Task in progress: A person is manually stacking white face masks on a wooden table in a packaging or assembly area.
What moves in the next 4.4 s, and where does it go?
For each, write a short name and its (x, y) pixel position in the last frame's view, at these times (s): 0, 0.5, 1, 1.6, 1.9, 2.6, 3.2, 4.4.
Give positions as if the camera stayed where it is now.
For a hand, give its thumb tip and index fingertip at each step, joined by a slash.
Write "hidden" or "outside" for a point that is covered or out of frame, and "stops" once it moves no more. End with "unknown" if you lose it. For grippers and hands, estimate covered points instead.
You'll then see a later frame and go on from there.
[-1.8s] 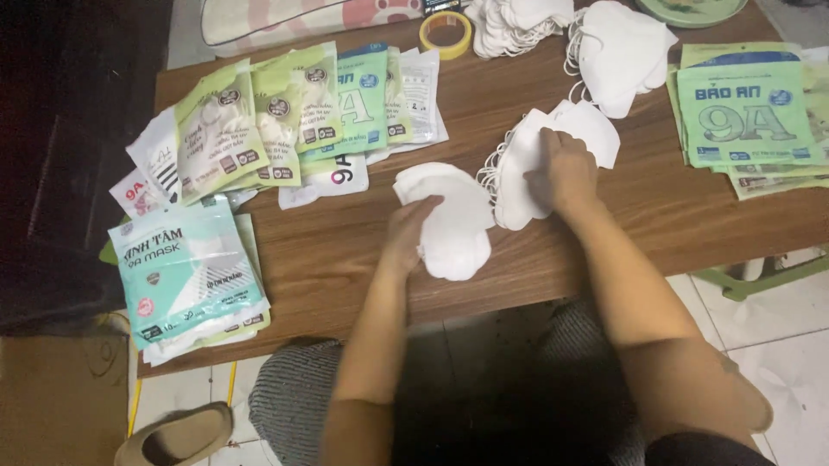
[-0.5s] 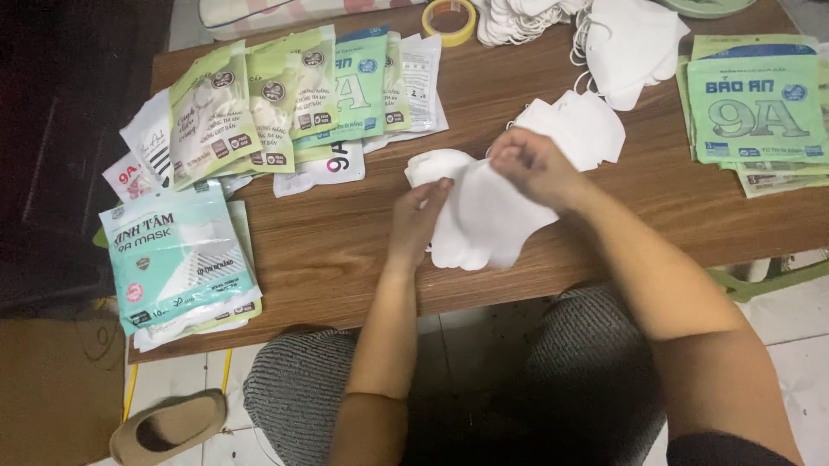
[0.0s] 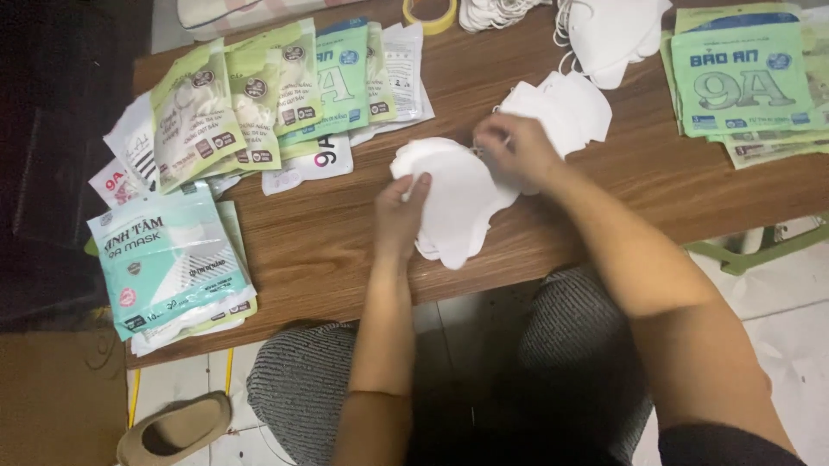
stack of white face masks: (447, 201) (430, 202) (402, 162) (373, 185) (379, 189) (392, 194) (393, 195) (400, 199)
white face mask: hidden hidden hidden (469, 192) (469, 192) (469, 192) (468, 190) (419, 199)
left hand: (422, 176)/(418, 177) (399, 177)/(404, 177) (376, 126)/(379, 125) (345, 155)/(349, 158) (355, 159)/(360, 160) (364, 163)/(365, 165) (370, 164)/(372, 166) (397, 172)/(395, 171)
right hand: (475, 137)/(476, 135) (510, 153)/(515, 125) (460, 195)/(467, 156) (484, 167)/(479, 140) (469, 186)/(467, 152) (475, 177)/(471, 152) (476, 177)/(476, 165) (437, 165)/(440, 144)

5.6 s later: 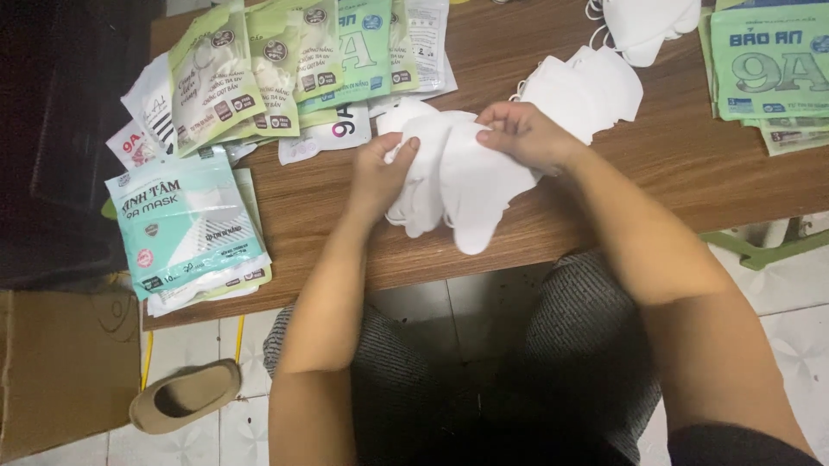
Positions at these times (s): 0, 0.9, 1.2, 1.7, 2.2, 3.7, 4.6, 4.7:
stack of white face masks: (417, 168) (428, 165) (432, 167) (418, 162) (428, 168) (425, 162) (434, 168) (437, 168)
white face mask: (479, 184) (437, 168) hidden hidden hidden hidden hidden hidden
white face mask: hidden hidden hidden (488, 136) (454, 166) hidden hidden hidden
left hand: (415, 137)/(413, 136) (402, 133)/(405, 134) (409, 136)/(411, 136) (397, 133)/(405, 133) (400, 133)/(404, 135) (402, 132)/(404, 130) (419, 135)/(418, 138) (424, 138)/(421, 140)
right hand: (478, 140)/(474, 135) (479, 169)/(475, 129) (488, 165)/(482, 127) (513, 100)/(518, 102) (466, 131)/(466, 126) (485, 133)/(488, 122) (461, 127)/(461, 127) (459, 130)/(460, 129)

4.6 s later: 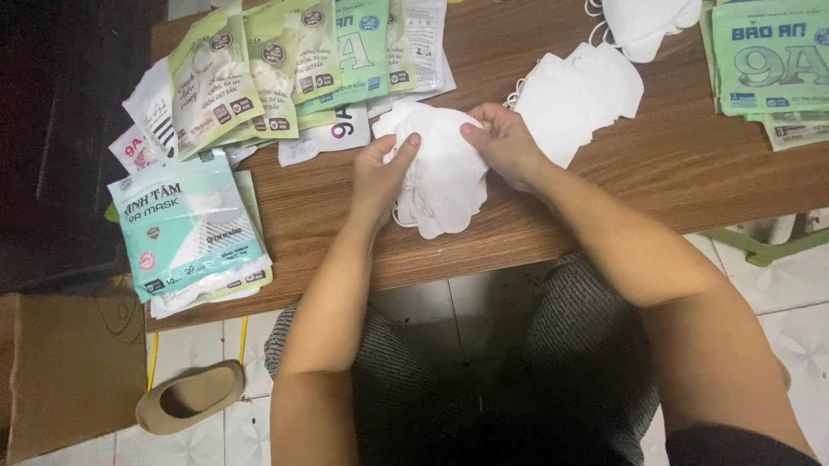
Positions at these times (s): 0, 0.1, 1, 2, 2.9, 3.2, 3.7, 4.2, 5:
stack of white face masks: (435, 168) (438, 168) (410, 153) (441, 171) (434, 170) (437, 171) (440, 177) (444, 174) (437, 167)
white face mask: hidden hidden hidden (510, 129) (462, 153) (447, 170) hidden hidden hidden
left hand: (419, 135)/(419, 138) (424, 138)/(422, 140) (377, 122)/(380, 121) (422, 146)/(424, 143) (398, 136)/(406, 126) (408, 134)/(413, 129) (426, 139)/(389, 98) (432, 152)/(433, 134) (420, 150)/(425, 136)
right hand: (462, 126)/(462, 126) (459, 130)/(461, 129) (463, 167)/(476, 110) (539, 108)/(542, 96) (483, 111)/(486, 108) (469, 128)/(471, 126) (431, 169)/(443, 126) (462, 114)/(459, 118) (520, 92)/(522, 78)

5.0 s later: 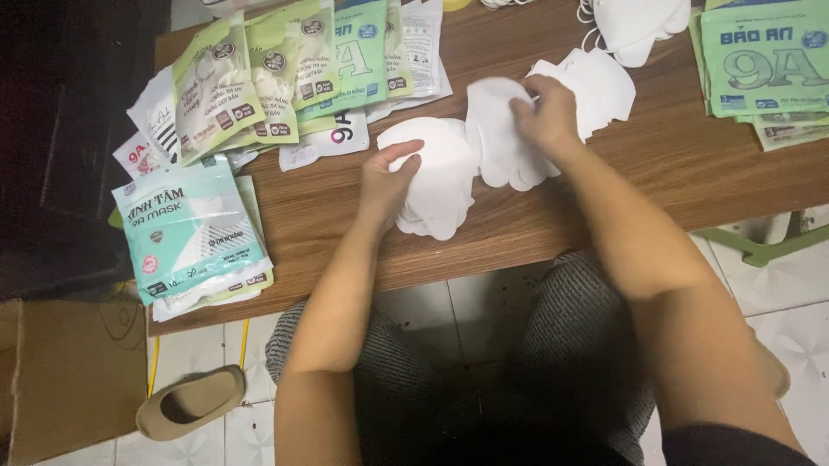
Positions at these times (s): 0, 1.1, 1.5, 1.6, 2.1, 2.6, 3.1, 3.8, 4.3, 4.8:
stack of white face masks: (434, 175) (412, 162) (407, 152) (414, 157) (412, 167) (393, 163) (393, 160) (409, 168) (437, 172) (437, 179)
bunch of white face masks: hidden hidden hidden hidden hidden (410, 96) (424, 113) (494, 71) (529, 61) (524, 54)
left hand: (417, 158)/(422, 144) (388, 129)/(385, 135) (379, 123)/(383, 132) (384, 129)/(385, 137) (373, 137)/(381, 138) (361, 129)/(362, 138) (361, 130)/(367, 136) (383, 139)/(386, 144) (413, 144)/(417, 148) (410, 152)/(415, 153)

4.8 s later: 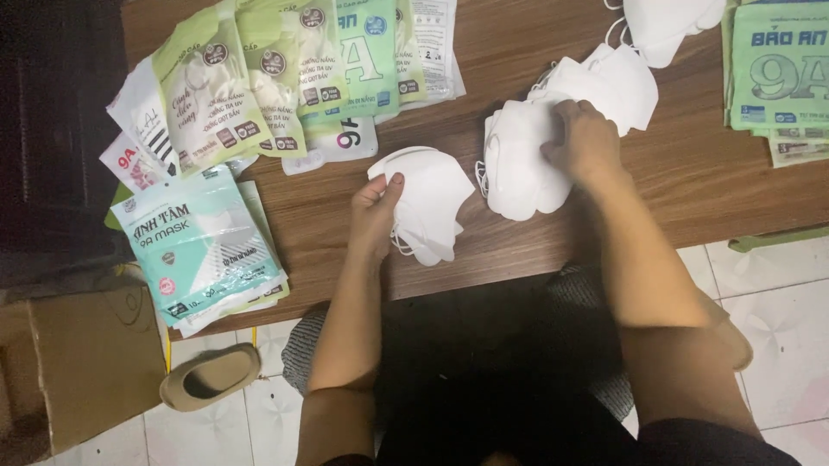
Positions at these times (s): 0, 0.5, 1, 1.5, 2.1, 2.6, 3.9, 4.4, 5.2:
stack of white face masks: (427, 202) (426, 204) (427, 204) (427, 205) (419, 200) (436, 214) (429, 206) (438, 215) (447, 219)
bunch of white face masks: (526, 160) (505, 172) stops
white face mask: hidden hidden hidden hidden (501, 176) (460, 217) hidden hidden hidden
white face mask: hidden hidden hidden hidden hidden hidden (508, 170) (459, 222) hidden
left hand: (399, 176)/(405, 172) (401, 176)/(406, 175) (402, 178)/(407, 175) (403, 177)/(409, 175) (398, 177)/(403, 177) (421, 185)/(429, 186) (409, 182)/(416, 183) (424, 185)/(430, 187) (427, 189)/(431, 190)
right hand: (554, 148)/(559, 110) (527, 141)/(541, 98) (528, 139)/(537, 110) (526, 140)/(531, 116) (505, 141)/(510, 125) (455, 183)/(458, 170) (517, 132)/(516, 121) (460, 180)/(457, 176) (518, 157)/(518, 121)

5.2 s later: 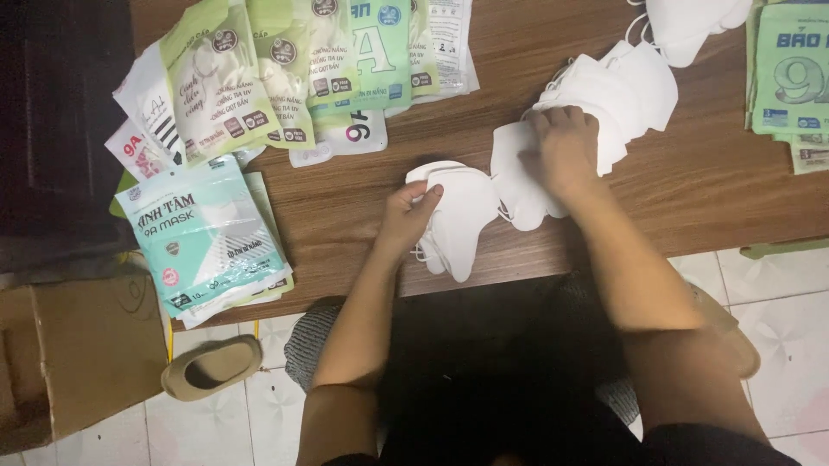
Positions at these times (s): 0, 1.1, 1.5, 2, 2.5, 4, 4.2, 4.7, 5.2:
stack of white face masks: (456, 216) (452, 209) (440, 208) (457, 216) (457, 212) (458, 209) (454, 207) (460, 218) (457, 213)
white face mask: (525, 171) (529, 150) (498, 195) (467, 211) hidden hidden hidden hidden hidden
white face mask: hidden hidden hidden hidden (578, 149) (568, 144) (549, 166) (474, 220) hidden
left hand: (436, 185)/(440, 186) (429, 180)/(433, 179) (422, 175)/(431, 175) (435, 175)/(447, 180) (436, 182)/(434, 164) (443, 195)/(448, 181) (444, 190)/(446, 179) (458, 195)/(458, 193) (449, 189)/(447, 189)
right hand: (530, 155)/(532, 117) (549, 115)/(554, 104) (505, 149)/(505, 134) (476, 167)/(475, 157) (461, 191)/(466, 164) (580, 132)/(588, 109) (559, 136)/(562, 123) (476, 185)/(477, 169) (573, 146)/(587, 111)

